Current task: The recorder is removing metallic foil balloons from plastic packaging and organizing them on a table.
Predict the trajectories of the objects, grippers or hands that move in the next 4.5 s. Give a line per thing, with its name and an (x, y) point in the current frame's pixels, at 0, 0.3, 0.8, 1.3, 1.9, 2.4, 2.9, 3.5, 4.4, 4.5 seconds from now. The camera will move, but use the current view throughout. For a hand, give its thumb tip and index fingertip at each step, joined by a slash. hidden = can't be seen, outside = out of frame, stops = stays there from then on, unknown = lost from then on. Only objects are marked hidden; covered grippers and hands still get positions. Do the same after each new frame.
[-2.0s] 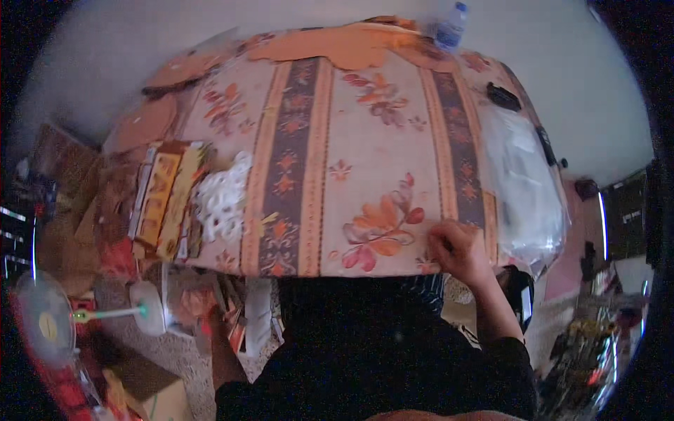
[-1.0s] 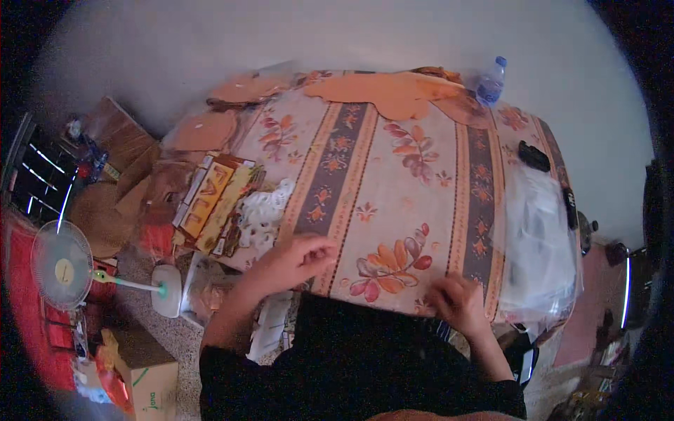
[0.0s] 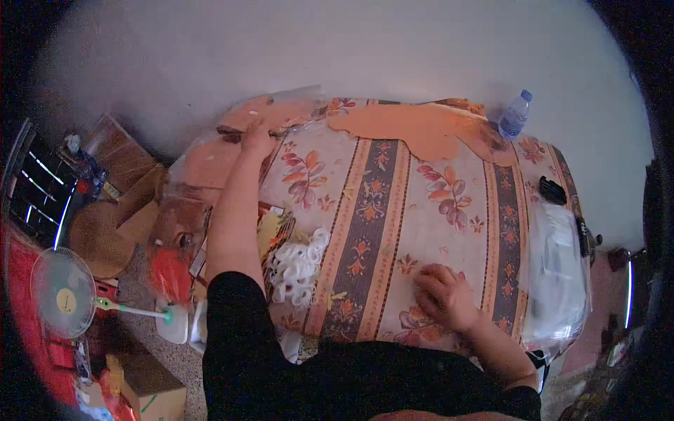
stack of copper foil balloons: (263, 114) (285, 110) (348, 117) (442, 224) (477, 218) (477, 233) (468, 224) (479, 279) (495, 301) (495, 305)
clear plastic bag: (269, 111) (290, 107) (344, 109) (455, 212) (488, 211) (491, 215) (474, 218) (497, 275) (511, 305) (513, 309)
left hand: (280, 132)/(277, 124) (273, 107)/(270, 108) (313, 44)/(313, 50) (449, 147)/(458, 152) (499, 250)/(491, 235) (516, 200)/(499, 216) (428, 138)/(436, 153) (485, 187)/(484, 195) (504, 260)/(501, 257) (501, 263)/(498, 261)
right hand: (427, 296)/(425, 279) (428, 295)/(426, 282) (439, 285)/(440, 264) (520, 158)/(523, 144) (539, 157)/(522, 140) (536, 150)/(522, 137) (556, 155)/(544, 143) (562, 266)/(556, 260) (533, 290)/(554, 236) (534, 289)/(552, 237)

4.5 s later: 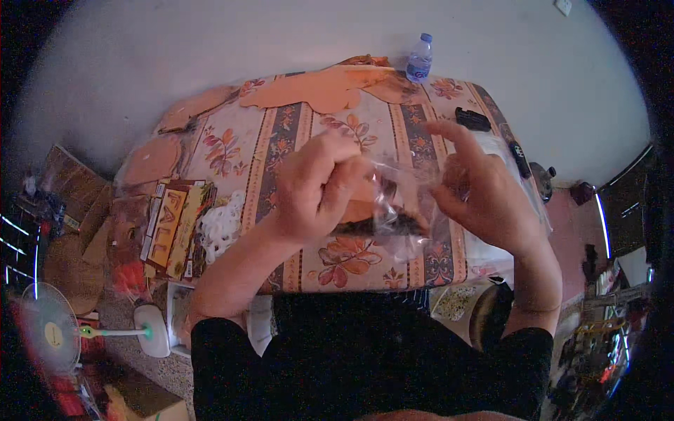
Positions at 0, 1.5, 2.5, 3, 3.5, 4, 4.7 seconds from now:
stack of copper foil balloons: (374, 205) (355, 241) (359, 222) (415, 225) (382, 217) (365, 212) (360, 216)
clear plastic bag: (388, 200) (365, 243) (374, 222) (247, 228) (251, 350) hidden hidden
left hand: (358, 159)/(356, 158) (330, 195)/(328, 187) (322, 176)/(324, 161) (144, 207)/(148, 210) (225, 341)/(223, 336) (269, 276)/(267, 272) (287, 205)/(296, 177)
right hand: (439, 192)/(435, 131) (397, 261)/(403, 231) (392, 267)/(381, 245) (460, 277)/(452, 254) (403, 230)/(398, 228) (387, 225)/(384, 208) (412, 197)/(409, 161)

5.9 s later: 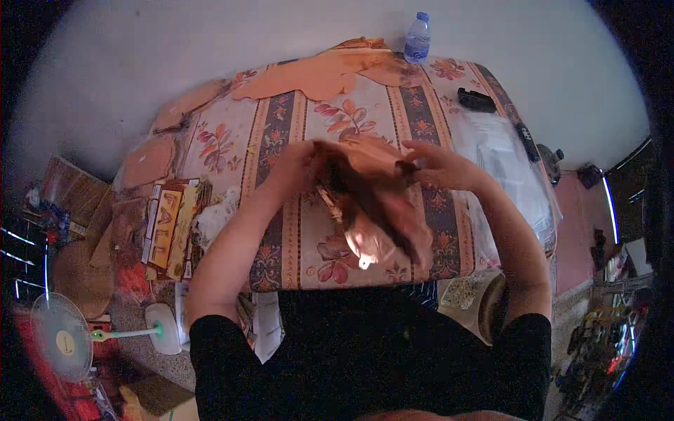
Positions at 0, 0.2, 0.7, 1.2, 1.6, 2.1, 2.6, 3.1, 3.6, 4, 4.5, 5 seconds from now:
stack of copper foil balloons: (371, 195) (369, 173) (355, 133) (375, 120) (379, 130) (375, 129) (387, 132) (399, 144) (402, 133) (378, 132) (396, 142) (400, 153)
left hand: (328, 159)/(334, 149) (326, 139)/(328, 143) (319, 123)/(319, 126) (329, 124)/(323, 121) (327, 133)/(329, 128) (307, 150)/(305, 142) (323, 178)/(321, 172) (340, 177)/(341, 168) (339, 162)/(339, 149) (312, 157)/(304, 125) (343, 171)/(322, 130) (344, 194)/(340, 154)
right hand: (418, 179)/(405, 152) (414, 168)/(399, 137) (404, 157)/(395, 109) (401, 93)/(401, 87) (406, 84)/(408, 92) (405, 74)/(406, 79) (426, 84)/(420, 84) (439, 102)/(423, 97) (443, 101)/(432, 100) (423, 91)/(418, 92) (438, 104)/(424, 93) (449, 110)/(434, 100)

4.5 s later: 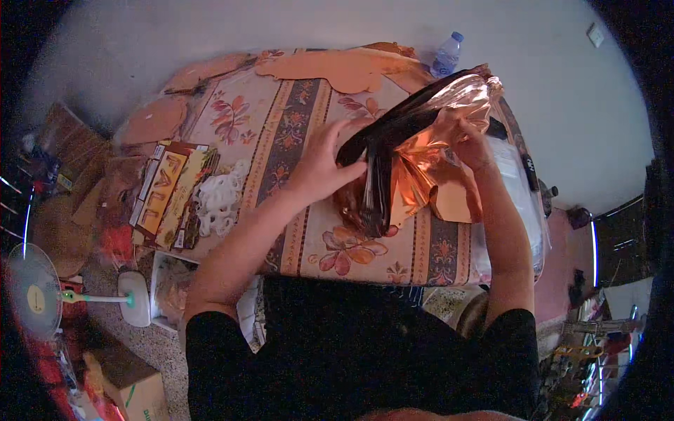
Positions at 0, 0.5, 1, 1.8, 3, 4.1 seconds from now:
stack of copper foil balloons: (416, 147) (416, 159) (417, 159) (422, 145) (378, 195) (377, 181)
left hand: (360, 165)/(347, 122) (357, 187)/(358, 148) (365, 187)/(349, 152) (380, 162)/(371, 144) (330, 184)/(338, 175) (309, 189)/(323, 154)
right hand: (460, 120)/(448, 108) (466, 128)/(453, 117) (464, 126)/(455, 118) (465, 106)/(459, 95) (451, 184)/(441, 164) (366, 221)/(361, 187)

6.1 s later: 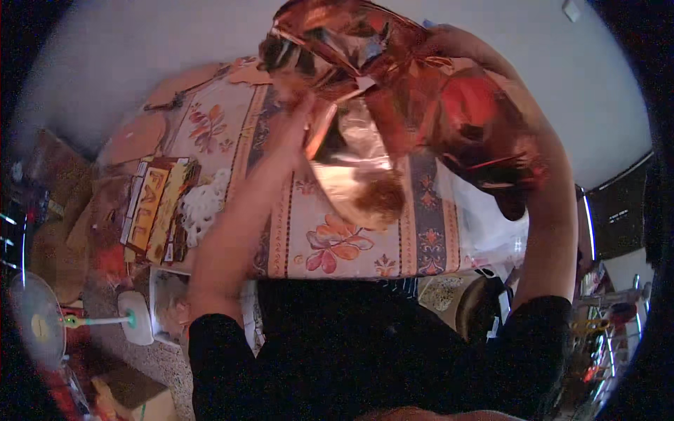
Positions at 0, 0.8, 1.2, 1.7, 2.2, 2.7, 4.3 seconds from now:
stack of copper foil balloons: (395, 105) (362, 138) (351, 130) (207, 73) (213, 104) (208, 119) (186, 115)
left hand: (301, 98)/(304, 96) (291, 110)/(300, 122) (285, 114)/(283, 112) (110, 54)/(113, 50) (138, 102)/(136, 99) (144, 101)/(144, 97) (200, 113)/(199, 114)
right hand: (442, 81)/(428, 74) (401, 102)/(394, 98) (409, 95)/(406, 93) (261, 22)/(259, 22) (214, 77)/(219, 69) (235, 88)/(243, 81) (221, 82)/(234, 79)

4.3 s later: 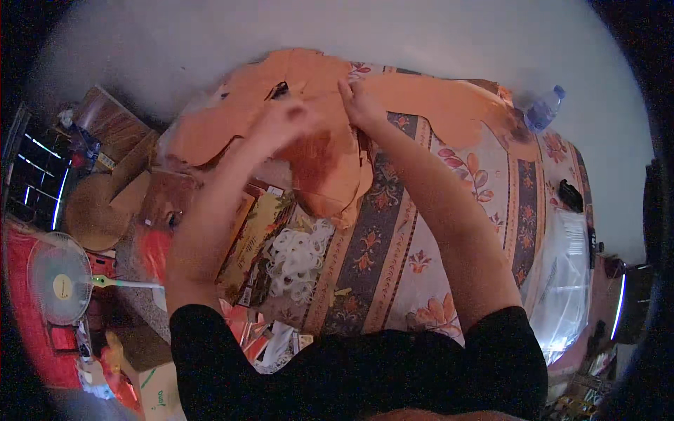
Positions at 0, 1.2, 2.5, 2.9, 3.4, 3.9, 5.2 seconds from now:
stack of copper foil balloons: (286, 111) (305, 104) (284, 106) stops
plastic pack of copper and red foil balloons: (163, 226) (163, 226) (163, 226) (163, 226) (168, 213) (163, 211) (477, 228)
left hand: (310, 120)/(307, 119) (216, 74)/(213, 71) (208, 254)/(200, 242) (215, 250)/(209, 243) (150, 221)/(144, 222) (132, 222)/(131, 223) (383, 210)/(379, 190)
right hand: (337, 84)/(350, 83) (333, 159)/(332, 133) (377, 234)/(373, 203) (382, 230)/(377, 201) unknown

